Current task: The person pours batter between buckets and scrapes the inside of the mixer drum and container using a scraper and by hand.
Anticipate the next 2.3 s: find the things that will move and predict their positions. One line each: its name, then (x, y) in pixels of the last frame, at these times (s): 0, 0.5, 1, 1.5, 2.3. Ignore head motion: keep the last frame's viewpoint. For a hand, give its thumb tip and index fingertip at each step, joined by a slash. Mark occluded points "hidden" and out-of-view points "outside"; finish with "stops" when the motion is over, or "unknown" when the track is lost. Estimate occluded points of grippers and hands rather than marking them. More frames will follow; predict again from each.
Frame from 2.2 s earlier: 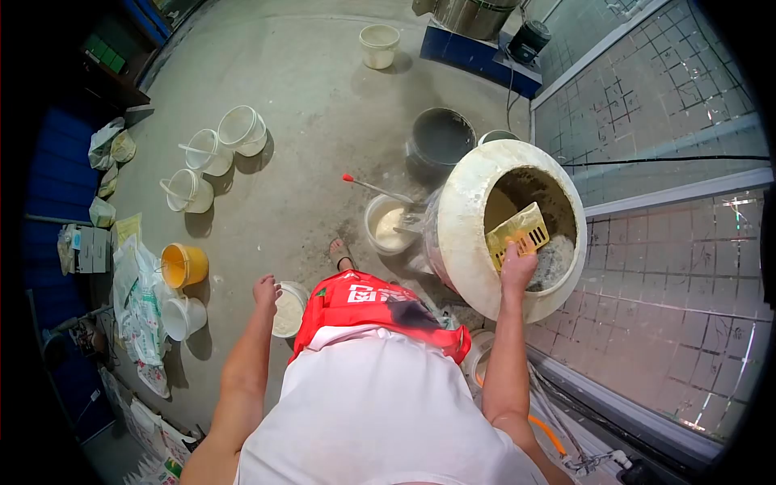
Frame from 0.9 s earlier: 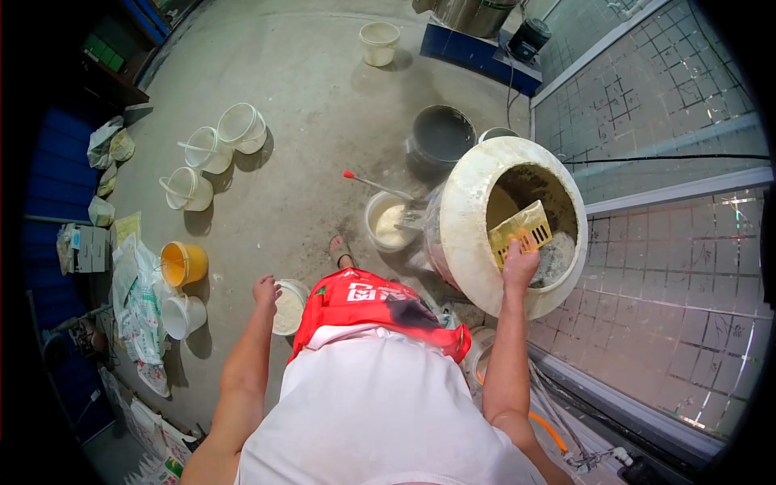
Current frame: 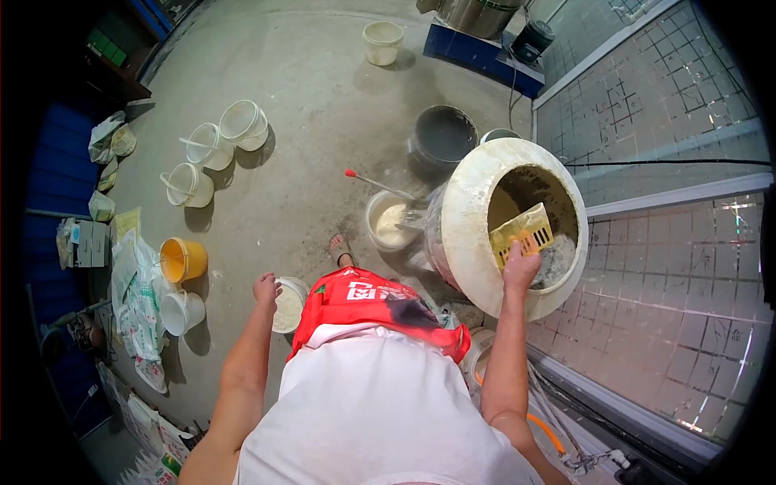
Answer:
yellow slotted scraper: (520, 234) (520, 233) (519, 233) (519, 233) (541, 231)
right hand: (517, 242)/(521, 234) (517, 243)/(522, 234) (517, 242)/(521, 234) (517, 242)/(521, 234) (546, 236)/(544, 233)

